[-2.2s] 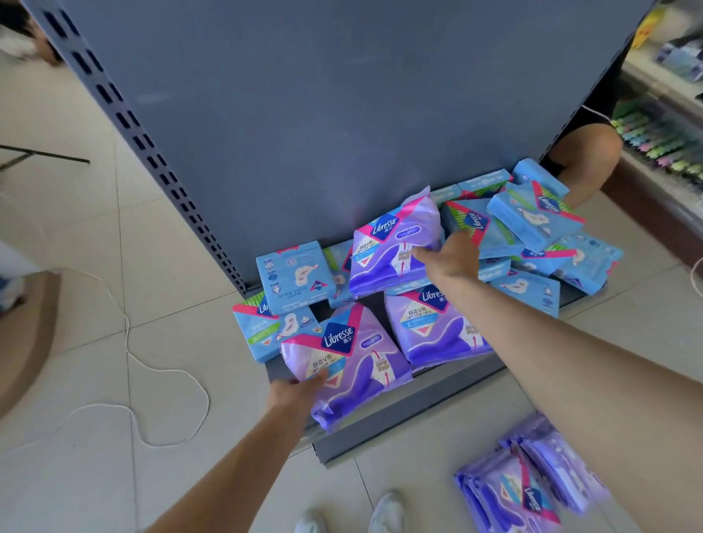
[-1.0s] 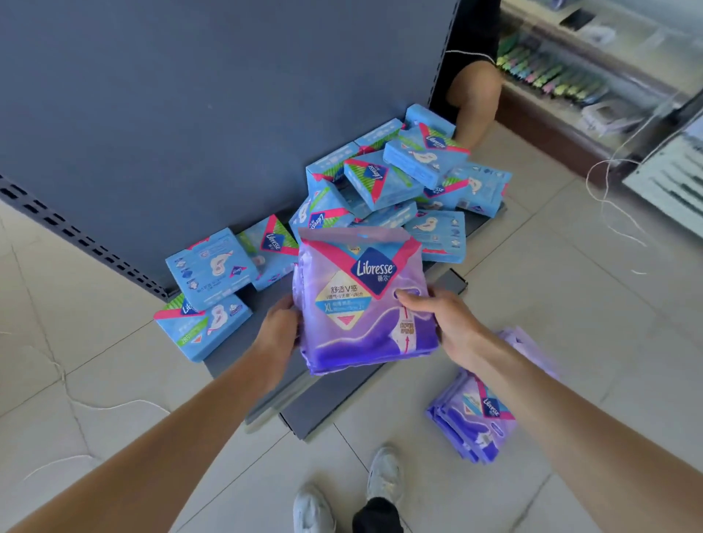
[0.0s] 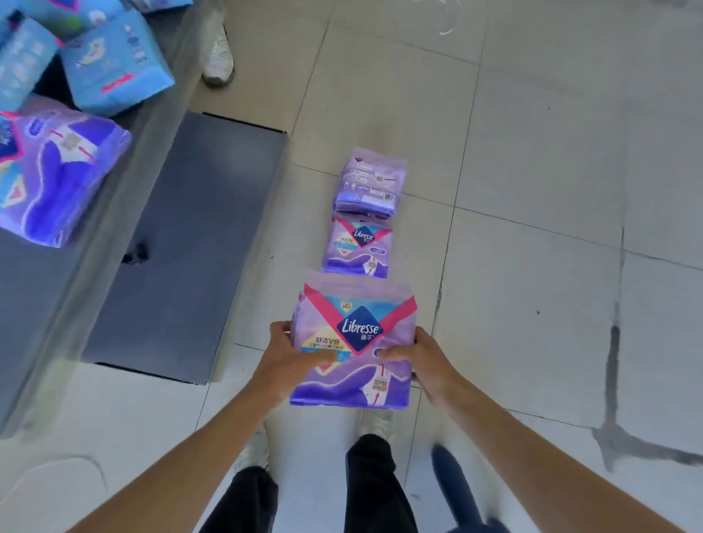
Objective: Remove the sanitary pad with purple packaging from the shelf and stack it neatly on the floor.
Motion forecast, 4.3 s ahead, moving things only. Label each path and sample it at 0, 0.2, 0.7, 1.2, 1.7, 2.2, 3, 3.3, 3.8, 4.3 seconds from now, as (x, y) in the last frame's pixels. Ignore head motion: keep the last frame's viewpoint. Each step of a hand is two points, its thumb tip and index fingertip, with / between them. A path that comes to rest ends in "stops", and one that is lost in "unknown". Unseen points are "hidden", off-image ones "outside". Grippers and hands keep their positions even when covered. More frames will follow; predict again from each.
purple Libresse pad pack: (354, 343) (328, 374) (342, 353) (342, 322) stops
purple Libresse pad pack: (49, 167) (49, 167) (49, 167) (49, 167) (49, 167) (49, 167) (49, 167) (49, 167) (33, 136) (237, 209)
left hand: (345, 354)/(311, 330) (312, 385)/(283, 356) (328, 357)/(309, 339) (336, 329)/(323, 317) (333, 331)/(318, 312) (307, 306)/(297, 297) outside (60, 219)/(21, 190) outside (147, 211)/(143, 206)
right hand: (374, 357)/(376, 333) (344, 394)/(349, 368) (347, 363)/(360, 351) (346, 329)/(360, 322) (355, 325)/(368, 326) (348, 297)/(358, 285) (68, 204)/(87, 172) (128, 187)/(142, 173) (175, 153)/(210, 160) (258, 195)/(272, 200)

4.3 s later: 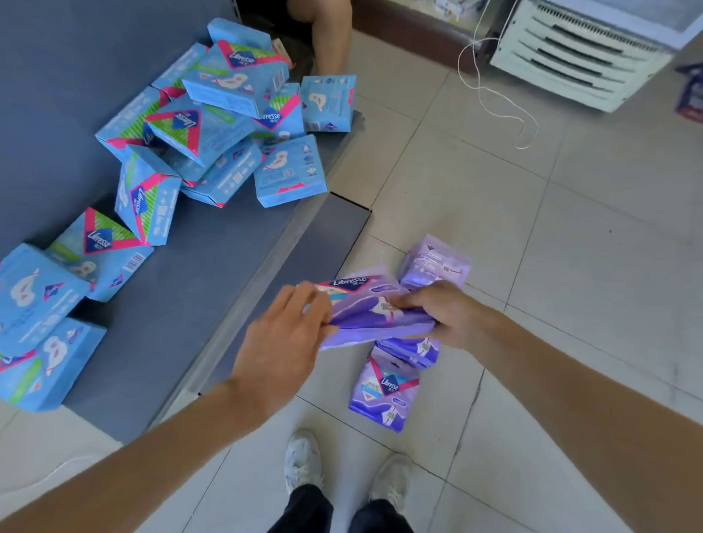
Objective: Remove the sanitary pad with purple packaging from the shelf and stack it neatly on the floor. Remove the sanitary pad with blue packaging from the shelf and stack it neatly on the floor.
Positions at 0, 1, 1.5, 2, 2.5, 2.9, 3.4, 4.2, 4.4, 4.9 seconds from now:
purple Libresse pad pack: (368, 311) (397, 397) (394, 388) stops
blue Libresse pad box: (31, 297) (31, 297) (31, 297) (31, 297) (31, 297) (31, 297) (19, 297) (10, 285) (53, 289) (117, 290)
blue Libresse pad box: (46, 365) (46, 365) (46, 365) (46, 365) (46, 365) (46, 365) (19, 372) outside outside (25, 336)
left hand: (327, 317)/(327, 314) (382, 387)/(367, 380) (381, 380)/(366, 375) (385, 337)/(377, 332) (217, 281)/(224, 274) (48, 392)/(20, 374) (28, 375)/(23, 396) (6, 392)/outside (6, 379)/(7, 363) (61, 296)/(88, 287)
right hand: (387, 304)/(390, 304) (401, 404)/(409, 404) (397, 393)/(406, 392) (420, 360)/(423, 354) (327, 233)/(332, 217) (183, 297)/(195, 276) (7, 338)/(6, 290) outside outside/(31, 281) (98, 274)/(108, 270)

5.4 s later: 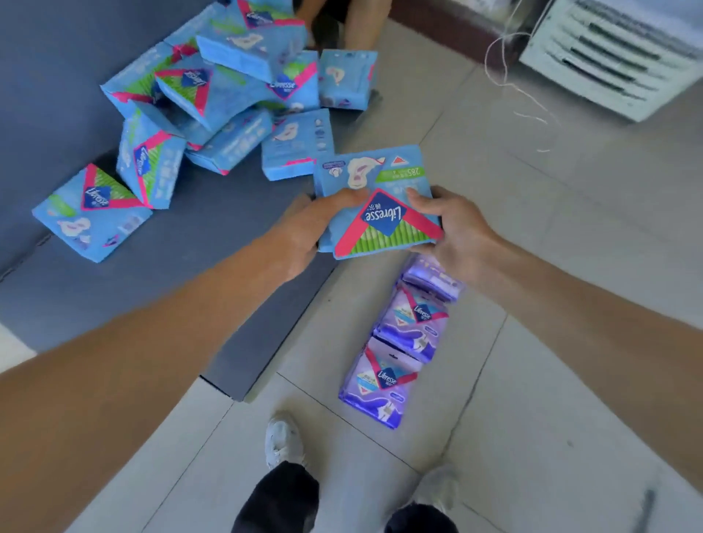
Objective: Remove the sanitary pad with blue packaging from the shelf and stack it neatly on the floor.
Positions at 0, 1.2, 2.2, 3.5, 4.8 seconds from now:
blue Libresse pad box: (377, 202) (612, 304) (497, 304) (496, 310) (496, 310)
blue Libresse pad box: (322, 214) (611, 269) hidden hidden hidden
left hand: (373, 197)/(364, 194) (613, 294)/(585, 288) (504, 304)/(484, 294) (586, 170)/(577, 160) (98, 232)/(80, 221)
right hand: (398, 193)/(397, 192) (638, 310)/(631, 304) (503, 301)/(504, 307) (625, 174)/(615, 168) (189, 181)/(206, 165)

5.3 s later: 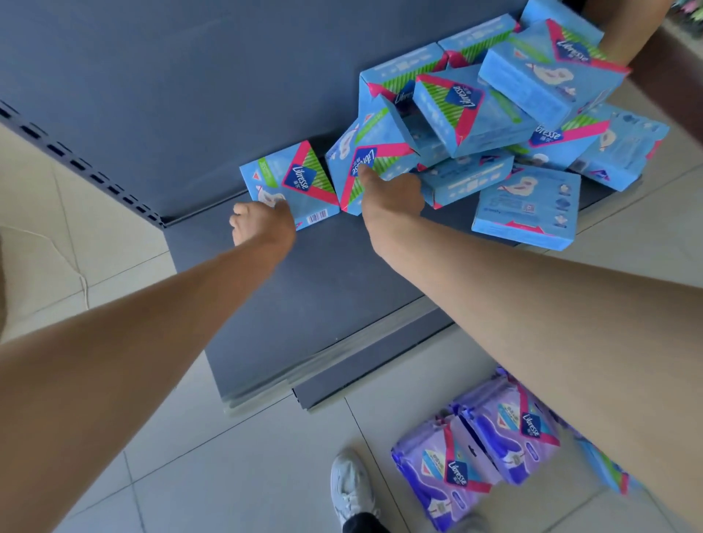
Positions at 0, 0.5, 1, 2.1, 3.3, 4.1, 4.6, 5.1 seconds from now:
blue Libresse pad box: (371, 152) (322, 140) (283, 183) outside outside (608, 457) (597, 459) (597, 459)
blue Libresse pad box: (290, 185) (289, 198) (295, 226) outside hidden hidden hidden hidden
left hand: (277, 195)/(250, 210) (217, 161)/(247, 188) (263, 172)/(268, 193) outside outside (677, 480)/(632, 445) outside outside
right hand: (364, 160)/(387, 180) (355, 137)/(355, 155) (299, 168)/(326, 171) outside outside (657, 480)/(667, 481) outside outside

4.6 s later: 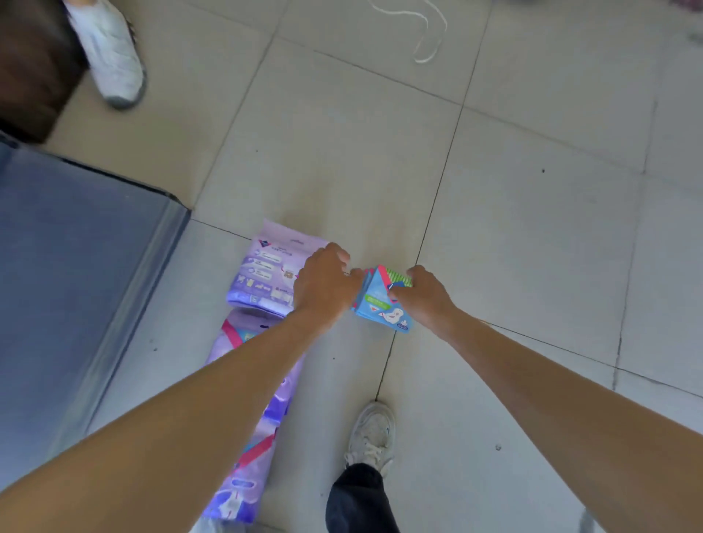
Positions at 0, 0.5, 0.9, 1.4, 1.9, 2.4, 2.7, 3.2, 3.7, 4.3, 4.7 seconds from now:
blue Libresse pad box: outside outside outside outside outside outside hidden hidden hidden (483, 511) (485, 476)
blue Libresse pad box: outside outside outside outside outside hidden hidden hidden hidden (350, 379) hidden
left hand: (356, 267)/(348, 260) outside unknown
right hand: (394, 292)/(404, 282) outside/(2, 277) outside unknown

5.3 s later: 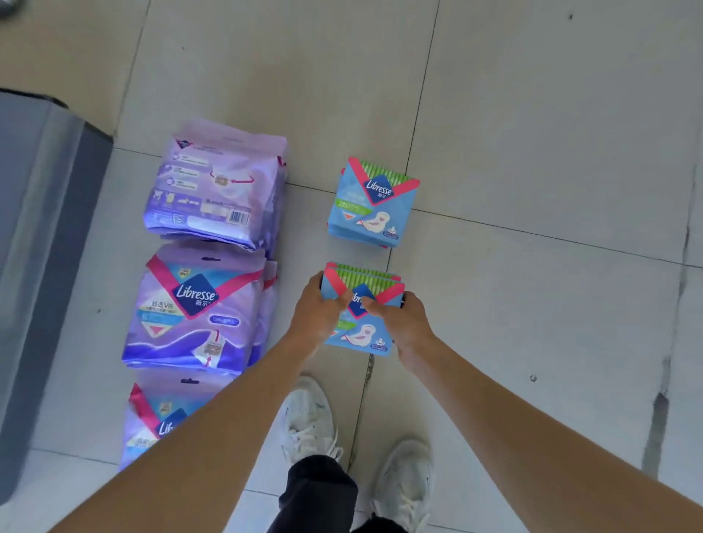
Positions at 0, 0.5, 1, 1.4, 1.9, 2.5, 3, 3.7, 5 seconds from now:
blue Libresse pad box: (361, 309) (355, 294) (347, 292) stops
left hand: (360, 294)/(347, 285) (348, 279)/(331, 277) (321, 290)/(315, 260) (39, 267)/(38, 190) unknown
right hand: (358, 307)/(369, 300) (347, 280)/(365, 287) (362, 280)/(381, 268) (81, 226)/(154, 175) unknown

